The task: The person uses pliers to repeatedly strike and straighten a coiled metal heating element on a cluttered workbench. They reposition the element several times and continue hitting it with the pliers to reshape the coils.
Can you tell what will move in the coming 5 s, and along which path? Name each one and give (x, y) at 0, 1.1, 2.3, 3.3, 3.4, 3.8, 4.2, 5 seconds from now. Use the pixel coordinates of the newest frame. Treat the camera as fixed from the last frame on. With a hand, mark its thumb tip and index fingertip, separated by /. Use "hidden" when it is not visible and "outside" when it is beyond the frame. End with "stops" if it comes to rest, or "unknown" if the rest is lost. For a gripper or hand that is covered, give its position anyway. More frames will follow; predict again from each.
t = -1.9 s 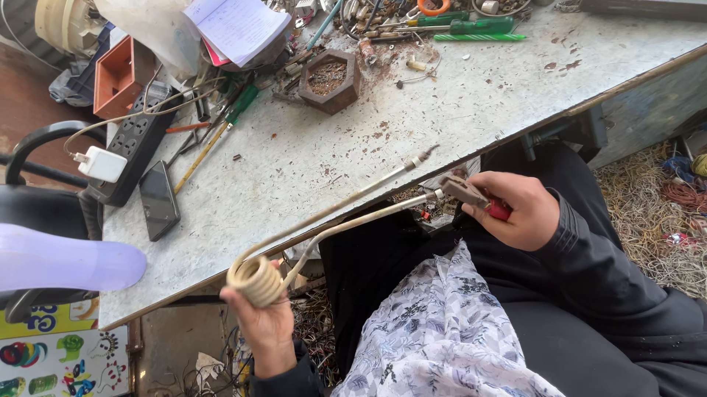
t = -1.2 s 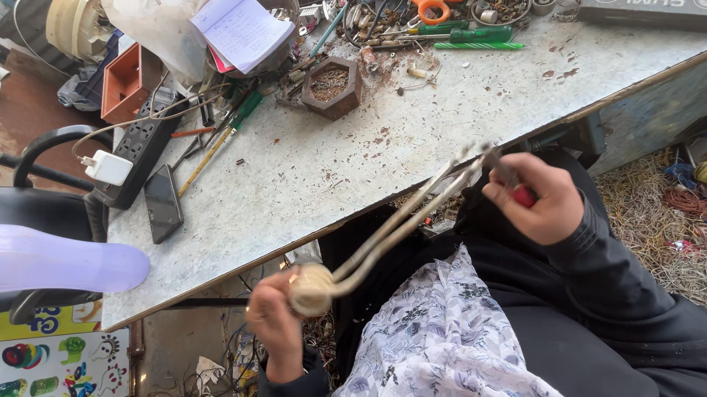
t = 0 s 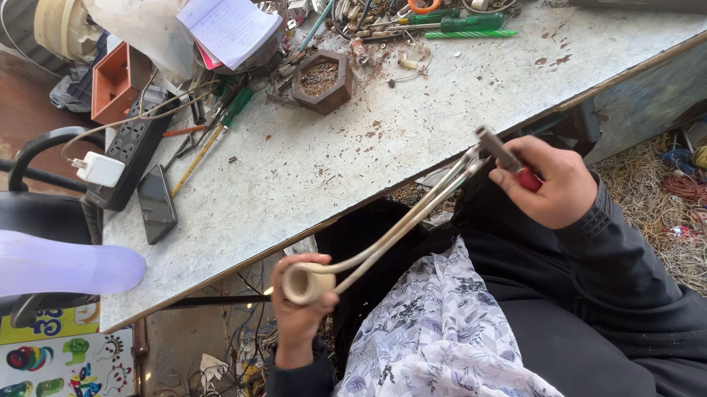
coiled metal heating element: (378, 245) (292, 219) (246, 98) (266, 112) stops
red-handled pliers: (508, 160) (421, 81) hidden hidden hidden hidden hidden hidden
left hand: (333, 300)/(307, 259) (219, 251)/(224, 232) (171, 106)/(180, 95) (206, 104)/(217, 107) (209, 106)/(219, 108) stops
right hand: (495, 177)/(500, 159) (402, 97)/(393, 81) (340, 56)/(338, 40) (354, 55)/(349, 53) (358, 57)/(356, 60) (354, 65)/(353, 62) (350, 64)/(350, 59) (345, 62)/(349, 57)

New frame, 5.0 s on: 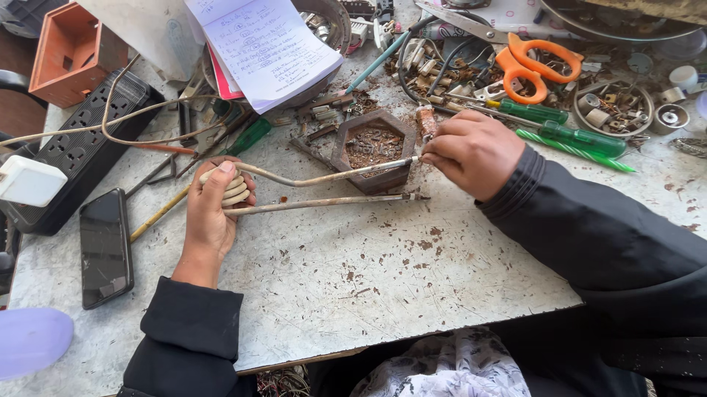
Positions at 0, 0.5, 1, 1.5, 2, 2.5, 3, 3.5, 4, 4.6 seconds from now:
left hand: (226, 165)/(238, 166) (219, 168)/(225, 160) (215, 172)/(221, 165) (213, 171)/(217, 164) (215, 181)/(214, 167) (208, 183)/(204, 163) (213, 181)/(213, 165) stops
right hand: (424, 162)/(429, 154) (425, 166)/(428, 155) (425, 166)/(430, 156) (428, 152)/(422, 142) (430, 163)/(426, 151) (432, 148)/(429, 141) (431, 160)/(429, 142) stops

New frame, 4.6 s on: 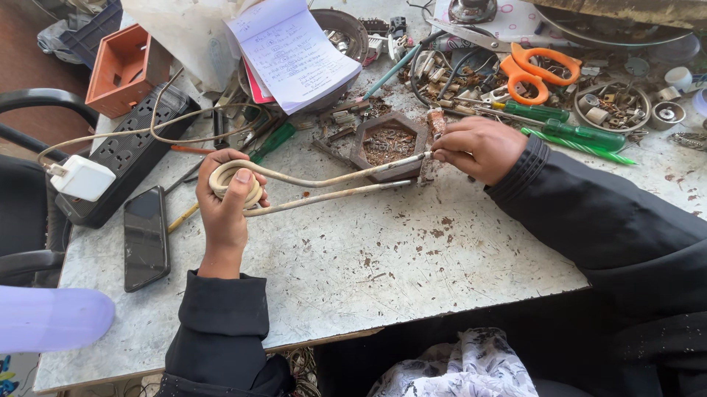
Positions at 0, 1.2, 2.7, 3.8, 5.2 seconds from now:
left hand: (246, 170)/(244, 160) (244, 166)/(243, 152) (241, 176)/(240, 162) (249, 173)/(249, 162) (248, 187)/(242, 169)
right hand: (437, 159)/(438, 151) (435, 163)/(443, 156) (439, 163)/(436, 154) (440, 158)/(440, 150) (440, 174)/(436, 168)

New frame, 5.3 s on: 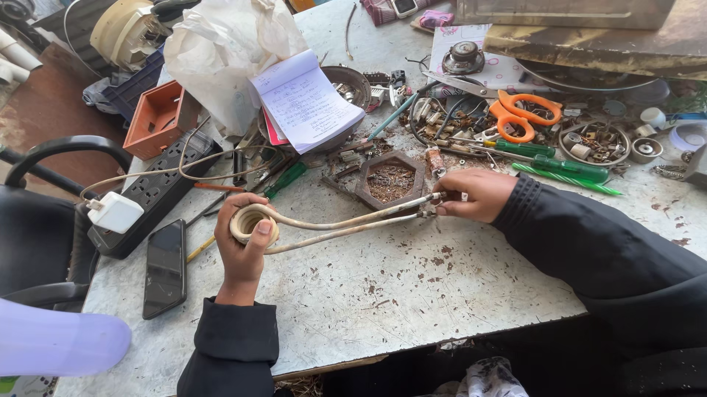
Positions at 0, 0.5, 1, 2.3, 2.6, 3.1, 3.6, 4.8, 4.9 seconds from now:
coiled metal heating element: (326, 232) (332, 235) (326, 222) (340, 226) (336, 226) stops
left hand: (265, 221)/(260, 204) (272, 224)/(265, 206) (263, 209)/(261, 201) (276, 217)/(269, 202) (272, 213)/(267, 201) (265, 203)/(265, 198) stops
right hand: (438, 212)/(439, 197) (451, 207)/(443, 202) (436, 180)/(433, 172) (447, 195)/(442, 192) (446, 193)/(444, 186) (439, 195)/(441, 185) (442, 192)/(442, 184) (440, 188)/(436, 180) (443, 190)/(442, 182)

